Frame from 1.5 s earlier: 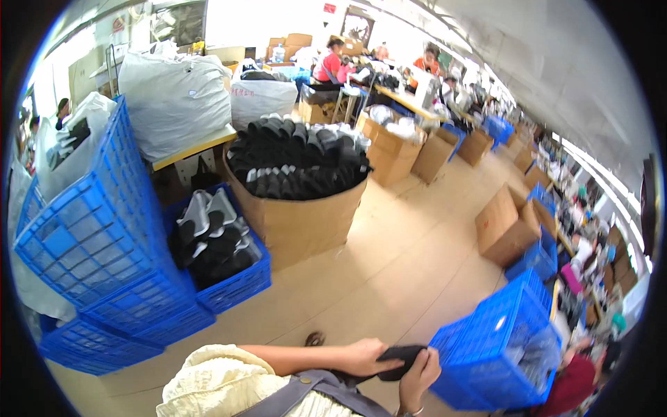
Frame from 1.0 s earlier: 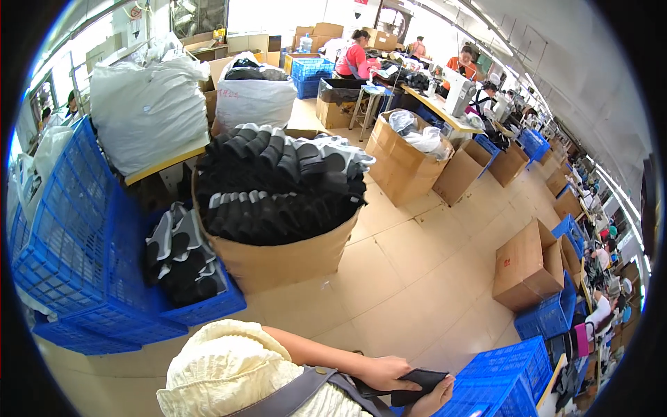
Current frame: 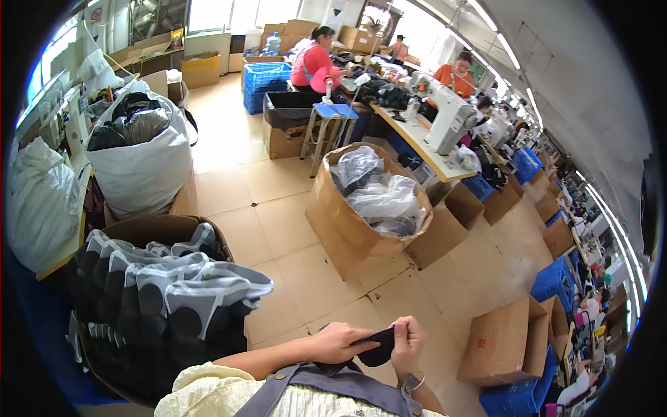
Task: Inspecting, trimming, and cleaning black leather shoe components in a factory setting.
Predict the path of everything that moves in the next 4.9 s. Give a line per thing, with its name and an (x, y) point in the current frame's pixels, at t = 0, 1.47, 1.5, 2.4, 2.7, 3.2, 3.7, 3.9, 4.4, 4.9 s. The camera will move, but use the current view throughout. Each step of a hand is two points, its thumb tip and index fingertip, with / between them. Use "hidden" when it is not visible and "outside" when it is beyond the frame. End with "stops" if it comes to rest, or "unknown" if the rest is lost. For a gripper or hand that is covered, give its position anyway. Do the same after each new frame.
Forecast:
black leather shoe piece: (376, 347) (267, 89) (267, 88) (223, 51) (222, 53) (198, 53) (190, 47) (187, 46) (170, 46) (159, 47)
left hand: (372, 347)/(375, 339) (264, 84)/(262, 89) (263, 83)/(261, 88) (219, 50)/(221, 52) (224, 50)/(224, 52) (200, 52)/(200, 54) (193, 45)/(193, 46) (189, 45)/(190, 46) (172, 45)/(173, 45) (160, 46)/(159, 48)
right hand: (397, 321)/(391, 330) (276, 90)/(276, 89) (275, 89)/(275, 88) (231, 51)/(232, 51) (229, 54)/(229, 55) (213, 50)/(212, 52) (222, 71)/(222, 72) (215, 70)/(214, 71) (192, 60)/(192, 61) (175, 57)/(176, 57)

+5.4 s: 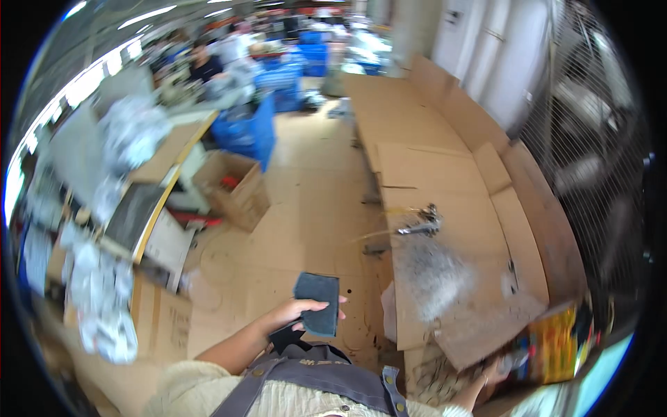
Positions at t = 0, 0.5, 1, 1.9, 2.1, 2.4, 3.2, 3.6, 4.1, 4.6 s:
black leather shoe piece: (317, 302) (303, 280) (269, 273) (251, 272) (253, 269) (259, 267) (260, 255) (258, 251) (263, 263) (264, 260)
clear plastic bottle with red cap: (508, 365) (518, 314) (299, 281) (249, 276) (243, 273) (254, 264) (253, 269) (253, 267) (281, 249) (270, 260)
left hand: (324, 299)/(340, 297) (307, 276)/(314, 275) (264, 269)/(251, 284) (251, 271)/(237, 283) (252, 267)/(238, 280) (257, 264)/(244, 278) (258, 249)/(258, 263) (256, 244)/(259, 255) (261, 260)/(267, 262) (263, 254)/(262, 267)
right hand: (499, 343)/(513, 344) (503, 323)/(525, 312) (370, 299)/(339, 254) (325, 280)/(287, 252) (318, 277)/(286, 253) (324, 269)/(295, 245) (327, 279)/(299, 257) (328, 281)/(300, 258) (343, 257)/(316, 232) (344, 275)/(309, 245)

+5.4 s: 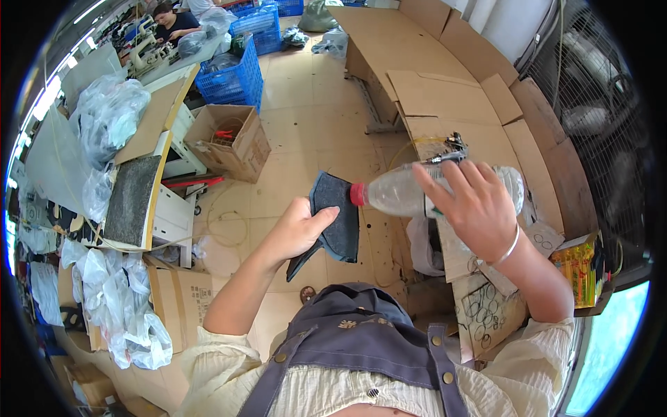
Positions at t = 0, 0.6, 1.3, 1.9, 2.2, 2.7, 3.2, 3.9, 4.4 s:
black leather shoe piece: (337, 216) (340, 210) (341, 207) (380, 229) (390, 236) (392, 247) (378, 265) (378, 281) (388, 285)
clear plastic bottle with red cap: (438, 192) (439, 212) (519, 319) (532, 309) (531, 313) hidden hidden hidden hidden
left hand: (335, 208)/(335, 221) (339, 207)/(342, 213) (330, 203)/(322, 221) (378, 223)/(367, 241) (392, 228)/(392, 234) (395, 251)/(373, 265) (380, 264)/(375, 255) (375, 266)/(368, 266) (385, 273)/(379, 271)
right hand: (449, 200)/(428, 168) (458, 215)/(434, 187) (505, 312)/(522, 320) (527, 301)/(537, 315) (528, 300)/(533, 305) (460, 270)/(459, 266) (392, 246)/(394, 243) (386, 258)/(390, 254) (418, 246)/(417, 246)

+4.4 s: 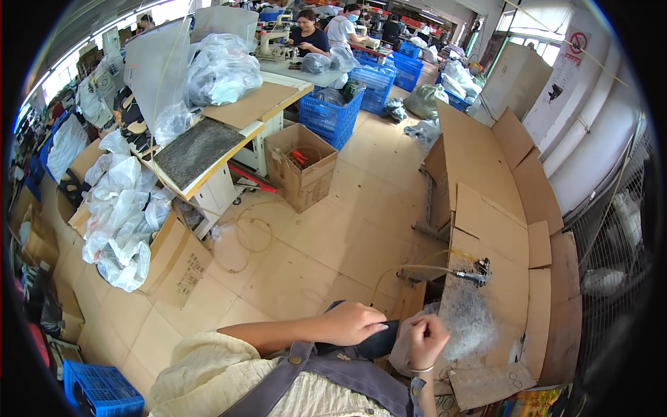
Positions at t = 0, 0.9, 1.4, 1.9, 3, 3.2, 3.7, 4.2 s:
left hand: (383, 329)/(378, 326) (382, 329)/(370, 328) (389, 320)/(379, 318) (386, 321)/(374, 321) (391, 329)/(376, 324) (391, 325)/(386, 320) (395, 321)/(390, 318) (397, 323)/(387, 320)
right hand: (418, 323)/(417, 322) (396, 328)/(398, 323) (406, 313)/(405, 308) (409, 318)/(403, 317) (397, 328)/(397, 326) (393, 327)/(395, 324) (399, 326)/(402, 324) (401, 324)/(403, 324)

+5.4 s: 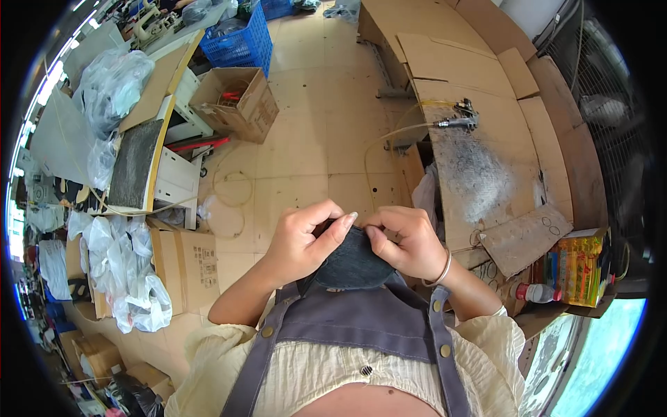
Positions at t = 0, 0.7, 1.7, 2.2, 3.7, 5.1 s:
black leather shoe piece: (352, 261) (344, 244) (365, 256) (361, 256) (379, 237) (379, 243)
left hand: (352, 224)/(343, 229) (330, 204)/(323, 214) (367, 223)/(357, 225) (365, 222)/(357, 222) (384, 223)/(379, 206) (388, 220)/(378, 219)
right hand: (369, 235)/(370, 231) (383, 215)/(377, 201) (389, 238)/(380, 230) (395, 235)/(376, 224) (397, 231)/(389, 216) (388, 225)/(389, 219)

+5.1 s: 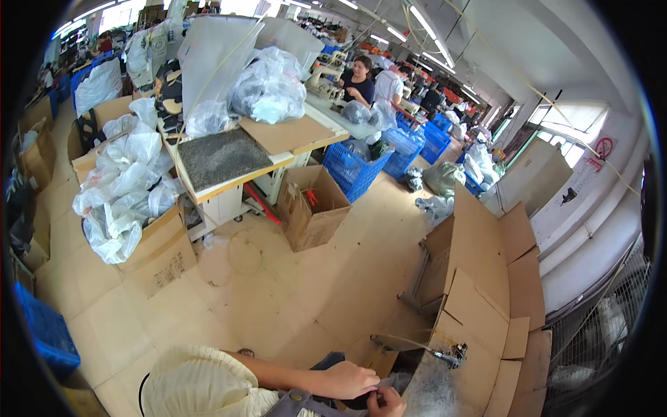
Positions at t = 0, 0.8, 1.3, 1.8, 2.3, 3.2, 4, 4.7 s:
black leather shoe piece: (357, 399) (353, 402) (349, 400) (346, 400) (348, 396) (348, 394) (334, 336) (351, 357)
left hand: (375, 389)/(367, 385) (372, 393)/(364, 386) (368, 394)/(359, 386) (367, 392)/(358, 386) (364, 385)/(356, 380) (363, 388)/(357, 382) (397, 338)/(389, 331) (404, 338)/(387, 343)
right hand: (375, 392)/(378, 389) (370, 398)/(372, 394) (368, 400)/(370, 392) (363, 398)/(364, 394) (370, 402)/(367, 394) (364, 394)/(368, 385) (393, 360)/(392, 352) (373, 356)/(374, 354)

